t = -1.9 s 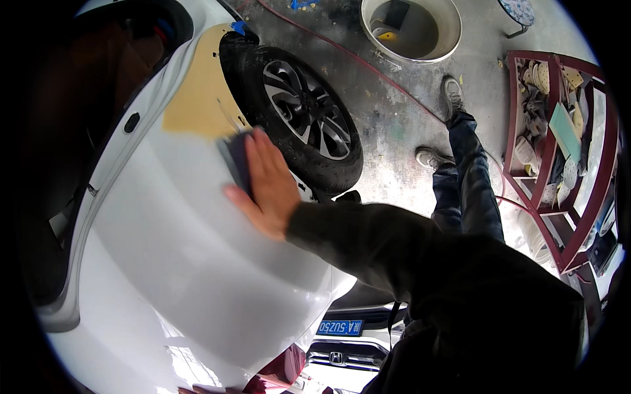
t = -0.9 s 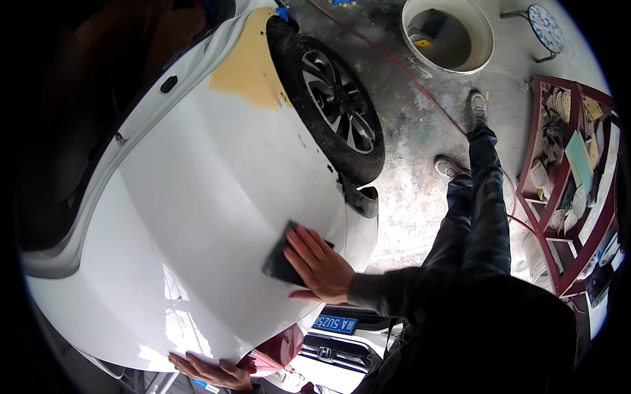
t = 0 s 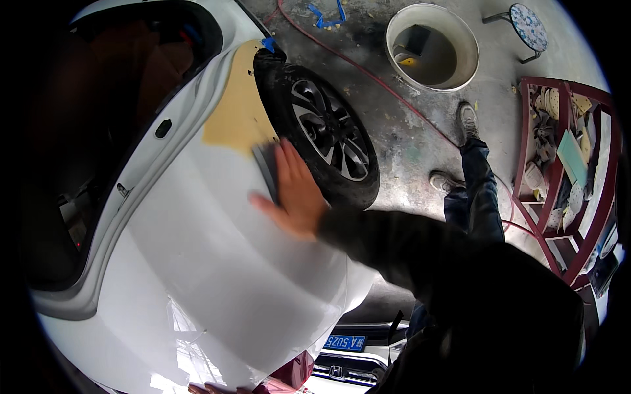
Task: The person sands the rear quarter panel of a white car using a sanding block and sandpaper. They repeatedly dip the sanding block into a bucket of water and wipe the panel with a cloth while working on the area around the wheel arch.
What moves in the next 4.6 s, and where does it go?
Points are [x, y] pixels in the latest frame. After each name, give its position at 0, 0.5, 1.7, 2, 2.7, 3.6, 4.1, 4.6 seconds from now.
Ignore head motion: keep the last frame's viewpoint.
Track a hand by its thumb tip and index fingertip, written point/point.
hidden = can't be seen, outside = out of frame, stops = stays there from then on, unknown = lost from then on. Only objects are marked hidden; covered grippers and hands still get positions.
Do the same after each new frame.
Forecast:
dark grey sanding block: [269, 169] [244, 100] [241, 81] [243, 73] [255, 38] [366, 140] [451, 88] [441, 63]
left hand: [243, 388]/[203, 380] [256, 388]/[208, 382] unknown
right hand: [262, 203]/[293, 150] [238, 140]/[260, 95] [241, 104]/[243, 74] [239, 75]/[251, 61] [256, 39]/[261, 40] [387, 137]/[377, 135] [457, 81]/[456, 90] [446, 70]/[448, 69]

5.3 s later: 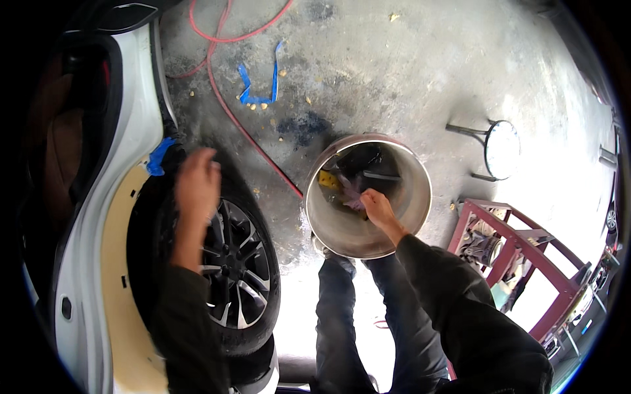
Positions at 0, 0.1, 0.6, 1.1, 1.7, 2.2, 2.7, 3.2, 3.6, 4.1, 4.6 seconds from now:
purple cloth: [351, 192] [358, 195] [436, 243] [438, 228] outside [117, 292] [156, 199] [390, 180] [374, 188] [383, 178] [384, 182]
blue masking tape strip: [159, 157] [159, 157] [159, 157] [159, 157] [159, 157] [159, 157] [159, 157] [159, 157] [159, 157] [163, 161] [191, 155]
left hand: [213, 169]/[209, 156] [275, 192]/[275, 174] [395, 220]/[394, 206] [458, 272]/[450, 246] outside outside [290, 345]/[286, 334] [178, 173]/[177, 175] [174, 178]/[180, 177] [167, 175]/[166, 175] [212, 132]/[213, 134]
right hand: [360, 197]/[358, 200] [377, 200]/[371, 206] [502, 245]/[479, 252] [469, 203]/[425, 197] unknown

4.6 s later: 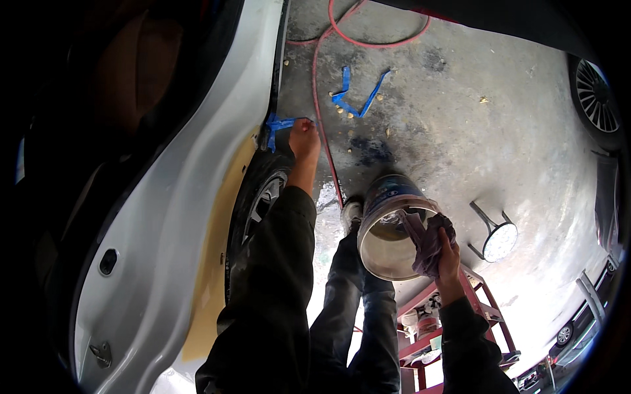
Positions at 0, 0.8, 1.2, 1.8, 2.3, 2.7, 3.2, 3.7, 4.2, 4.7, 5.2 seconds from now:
purple cloth: [430, 242] [422, 239] [428, 247] [446, 267] [458, 278] [443, 283] [413, 273] [422, 319] [445, 300] [404, 296] [412, 291]
blue masking tape strip: [277, 128] [287, 142] [311, 146] [356, 147] stops
left hand: [312, 124]/[311, 125] [274, 143]/[283, 144] [314, 151]/[317, 156] [372, 180]/[372, 180] [431, 255]/[421, 274] [469, 326]/[449, 329] [394, 273]/[389, 274] [399, 267]/[414, 266] [388, 264]/[407, 261] [407, 302]/[416, 287] [404, 306]/[401, 289]
right hand: [442, 230]/[433, 226] [435, 228]/[427, 221] [440, 234]/[431, 228] [460, 261]/[448, 246] [467, 273]/[461, 262] [431, 292]/[437, 273] [423, 283]/[431, 272] [414, 366]/[433, 354] [453, 357]/[483, 342] [415, 327]/[416, 320] [422, 289]/[423, 271]

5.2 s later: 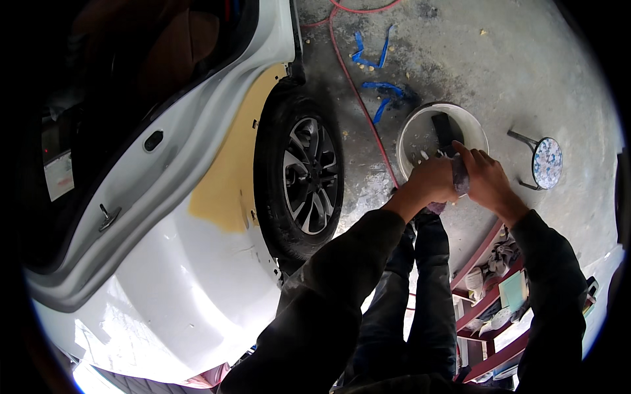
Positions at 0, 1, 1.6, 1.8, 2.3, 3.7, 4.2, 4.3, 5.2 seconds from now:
purple cloth: [456, 177] [457, 198] [458, 179] [459, 179] [471, 179] [390, 206] [375, 211] [378, 210] [411, 215]
left hand: [453, 199]/[446, 182] [466, 204]/[461, 207] [447, 182]/[451, 161] [459, 175]/[468, 161] [473, 180]/[476, 188] [395, 234]/[389, 225] [380, 240]/[376, 230] [380, 242]/[377, 232] [416, 212]/[414, 214]
right hand: [467, 175]/[458, 144] [471, 191]/[463, 171] [460, 184]/[458, 173] [463, 194]/[453, 178] [489, 161]/[466, 140] [263, 214]/[262, 208] [258, 214]/[255, 214] [258, 214]/[256, 213] [511, 279]/[504, 276]

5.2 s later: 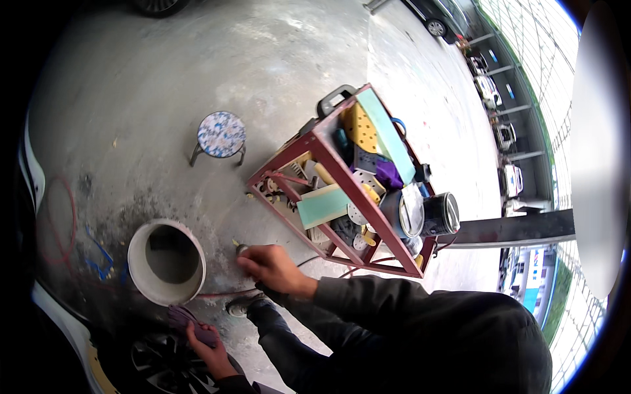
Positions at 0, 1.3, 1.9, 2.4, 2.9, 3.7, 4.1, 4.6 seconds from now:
purple cloth: [191, 326] [210, 344] [199, 338] [194, 340] [187, 343] [185, 334] [182, 302] [210, 302]
yellow perforated sandpaper sheet: hidden hidden [175, 267] [192, 260] [156, 261] stops
left hand: [189, 322]/[194, 321] [212, 341]/[214, 341] [202, 336]/[204, 334] [199, 339]/[201, 338] [183, 345]/[188, 343] [185, 331]/[188, 329] [183, 302]/[189, 319] [209, 299]/[214, 302]
right hand: [241, 264]/[241, 267] [184, 266]/[179, 264] [183, 272]/[179, 264] [191, 261]/[187, 256] [169, 286]/[168, 285] [218, 287]/[221, 284] [268, 270]/[267, 274] [409, 259]/[409, 250]

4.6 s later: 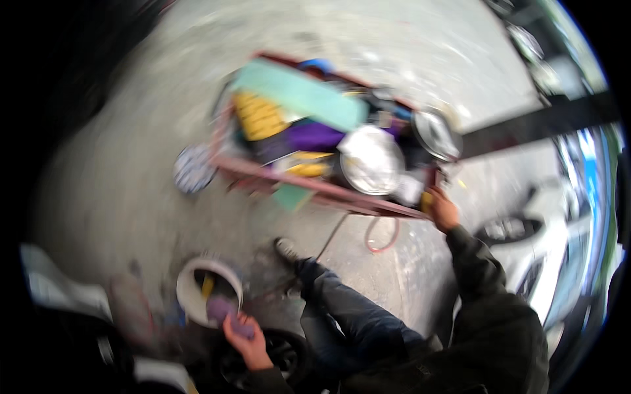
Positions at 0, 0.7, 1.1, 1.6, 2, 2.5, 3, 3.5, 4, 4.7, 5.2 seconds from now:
purple cloth: [228, 317] [265, 335] [284, 363] [291, 367] [299, 372] [297, 373] [300, 374] [303, 375] [300, 381] stops
small folded yellow sandpaper: [427, 201] [351, 251] [228, 391] outside outside outside outside outside stops
left hand: [226, 315]/[232, 315] [270, 332]/[272, 331] [284, 359]/[286, 356] [291, 365]/[293, 361] [300, 371]/[300, 367] [299, 372]/[299, 369] [302, 373]/[302, 370] [305, 375]/[305, 371] [303, 381]/[302, 377] stops
right hand: [428, 206]/[426, 195] [357, 241]/[347, 222] [233, 386]/[234, 383] outside outside outside outside outside outside outside outside

